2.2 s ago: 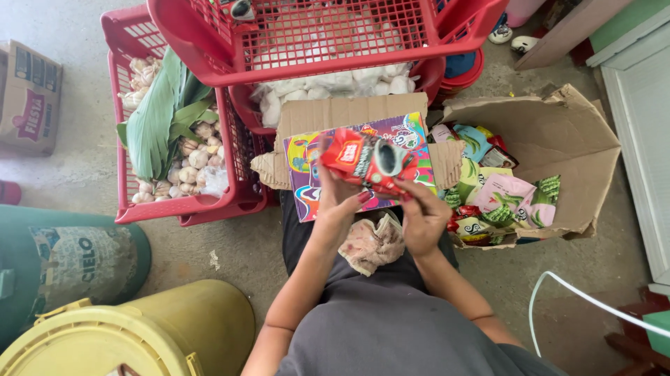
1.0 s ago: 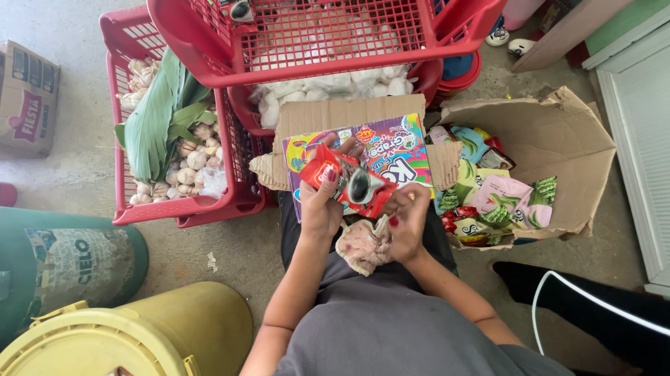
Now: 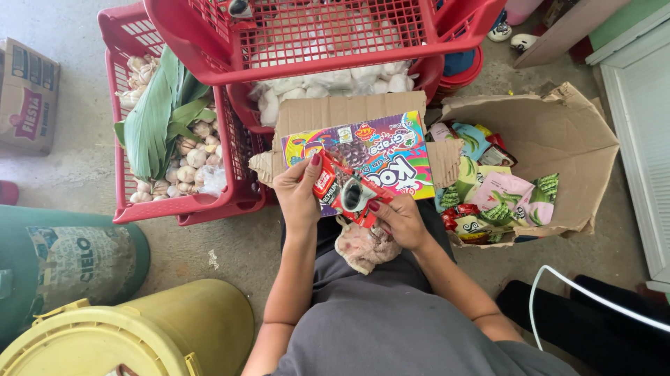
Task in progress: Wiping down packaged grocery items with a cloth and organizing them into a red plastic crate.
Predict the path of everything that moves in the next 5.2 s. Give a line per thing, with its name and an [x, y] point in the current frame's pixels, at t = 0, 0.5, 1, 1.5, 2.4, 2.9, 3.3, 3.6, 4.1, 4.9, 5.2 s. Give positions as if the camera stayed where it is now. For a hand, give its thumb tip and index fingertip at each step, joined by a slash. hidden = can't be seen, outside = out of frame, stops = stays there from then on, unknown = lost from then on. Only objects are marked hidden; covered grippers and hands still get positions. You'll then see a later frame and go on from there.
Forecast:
red Great Taste coffee sachet: [349, 192] [372, 197] [371, 211] [373, 214] [379, 209] [381, 215] [379, 210] [378, 205] [374, 210] [365, 190] [363, 172]
left hand: [317, 156]/[319, 157] [346, 196]/[350, 181] [361, 200]/[358, 198] [351, 194]/[351, 200] [370, 224]/[371, 210] [357, 228]/[364, 227] [350, 216]/[355, 219] [371, 226]/[369, 197] [362, 202]/[359, 196] [370, 197]/[340, 146] [382, 202]/[342, 152]
right hand: [374, 203]/[378, 229] [388, 205]/[395, 171] [381, 220]/[374, 193] [383, 204]/[381, 197] [401, 219]/[408, 206] [403, 229]/[411, 217] [399, 222]/[407, 210] [397, 214]/[407, 204] [395, 197]/[405, 194] [383, 177]/[378, 153] [373, 149]/[370, 152]

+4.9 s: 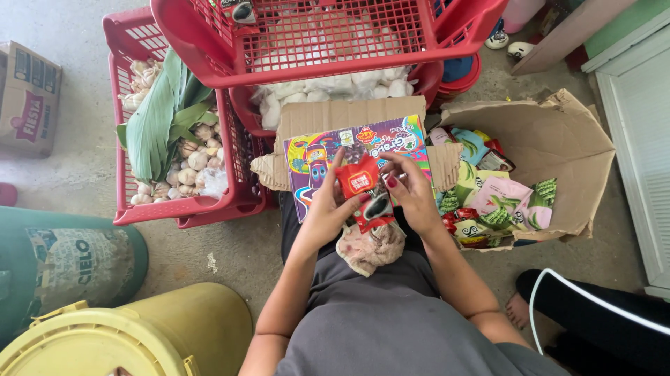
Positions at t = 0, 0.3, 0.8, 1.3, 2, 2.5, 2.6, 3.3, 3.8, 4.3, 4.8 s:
red Great Taste coffee sachet: [365, 192] [364, 174] [329, 150] [299, 14] [246, 13] [246, 22] stops
left hand: [370, 199]/[341, 148] [383, 204]/[343, 154] [339, 183]/[321, 166] [317, 134]/[305, 108] [326, 150]/[323, 126] [327, 149]/[325, 127] stops
right hand: [384, 179]/[379, 155] [374, 152]/[370, 155] [333, 159]/[330, 124] [304, 30]/[305, 5] [258, 21]/[256, 3] [255, 31]/[256, 15] [256, 31]/[257, 14] [256, 29]/[261, 12] [254, 28]/outside [254, 42]/[261, 1] [253, 41]/outside

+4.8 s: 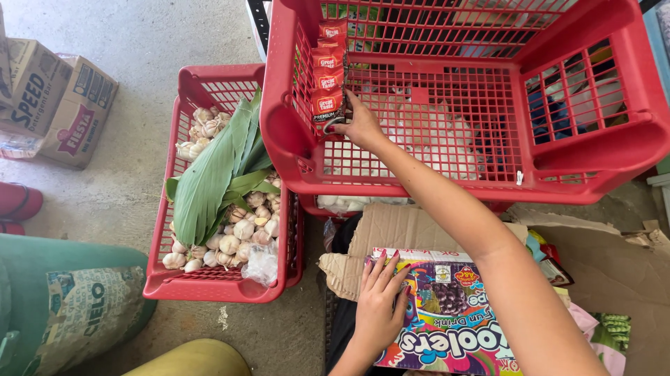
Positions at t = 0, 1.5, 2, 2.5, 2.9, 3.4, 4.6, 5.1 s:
red Great Taste coffee sachet: hidden hidden hidden hidden hidden hidden [525, 313] [484, 336]
left hand: [406, 294]/[408, 270] [404, 292]/[407, 269] [404, 292]/[407, 268] [403, 291]/[406, 268] [403, 291]/[406, 267] [403, 291]/[406, 267] [399, 284]/[404, 253] [410, 280]/[414, 254]
right hand: [331, 131]/[343, 90] [339, 127]/[346, 116] [342, 124]/[347, 114] [340, 124]/[347, 112] [340, 122]/[346, 111] [339, 123]/[346, 113] [533, 298]/[543, 291] [489, 324]/[494, 326]

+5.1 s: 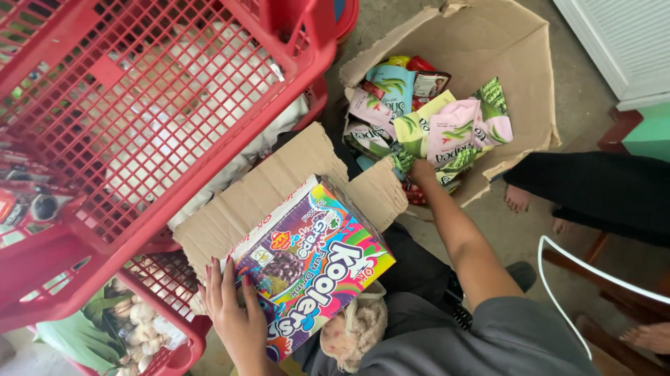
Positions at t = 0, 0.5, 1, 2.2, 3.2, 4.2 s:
red Great Taste coffee sachet: [412, 188] [408, 137] [331, 275] outside outside outside
beige wiping cloth: [354, 330] [354, 330] [354, 330] outside outside [284, 372]
left hand: [248, 284]/[230, 262] [239, 298]/[221, 277] outside/[249, 308] outside outside outside
right hand: [412, 174]/[417, 170] [423, 131]/[423, 126] [378, 249]/[364, 225] outside outside outside

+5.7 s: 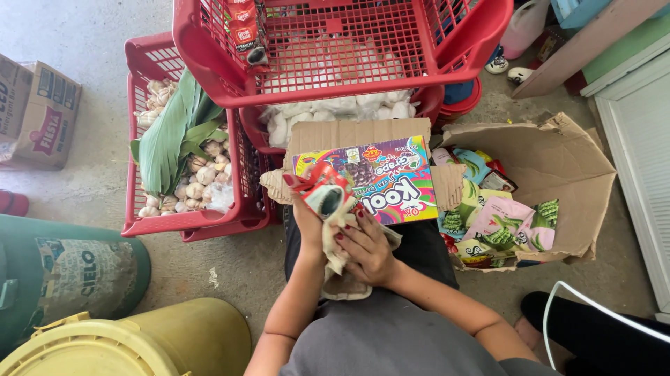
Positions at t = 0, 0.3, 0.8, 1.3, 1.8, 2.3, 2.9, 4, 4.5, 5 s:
red Great Taste coffee sachet: [326, 193] [332, 199] [335, 185] [340, 201] [340, 200] [342, 201] [339, 208] [319, 203] [327, 205] [346, 195]
beige wiping cloth: [347, 249] [368, 231] [355, 234] [366, 232] [358, 226] [356, 227] [355, 223] [350, 242] [353, 242] [365, 222]
left hand: [296, 184]/[319, 177] [291, 183]/[320, 168] [300, 176]/[334, 171] [308, 165]/[331, 184] [314, 182]/[337, 197] [322, 182]/[342, 200] [317, 182]/[337, 203] [288, 173]/[318, 182] [303, 176]/[319, 187] [320, 179]/[340, 183]
right hand: [341, 264]/[335, 236] [388, 218]/[371, 218] [347, 220]/[357, 203] [366, 210]/[390, 185] [345, 234]/[351, 193] [347, 235]/[351, 194] [347, 236]/[350, 200] [338, 268]/[334, 235] [346, 249]/[353, 240] [354, 224]/[365, 189]

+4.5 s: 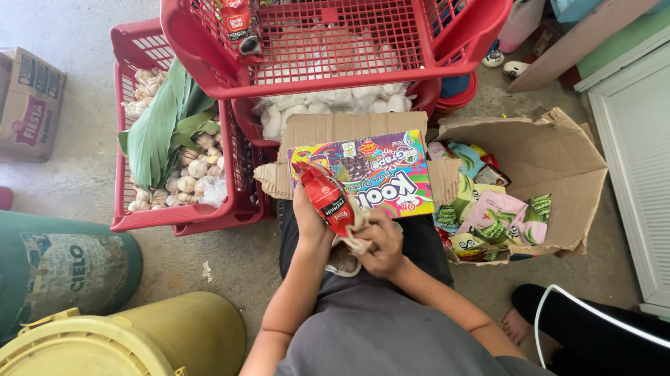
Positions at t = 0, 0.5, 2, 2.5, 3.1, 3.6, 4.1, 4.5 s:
red Great Taste coffee sachet: [327, 201] [347, 190] [354, 180] [351, 32] [348, 82] [344, 90] [351, 83] [337, 83]
beige wiping cloth: [353, 238] [365, 218] [369, 199] [368, 157] [365, 159] [357, 160] [358, 168] [359, 161]
left hand: [302, 170]/[319, 182] [320, 174]/[340, 178] [341, 174]/[356, 180] [336, 17]/[358, 29] [338, 80]/[351, 73] [330, 81]/[346, 94] [351, 85]/[342, 66] [323, 84]/[333, 80]
right hand: [345, 245]/[353, 236] [355, 220]/[366, 184] [355, 213]/[368, 170] [356, 41]/[357, 2] [362, 73]/[354, 57] [365, 82]/[357, 64] [370, 88]/[370, 77] [351, 107]/[349, 89]

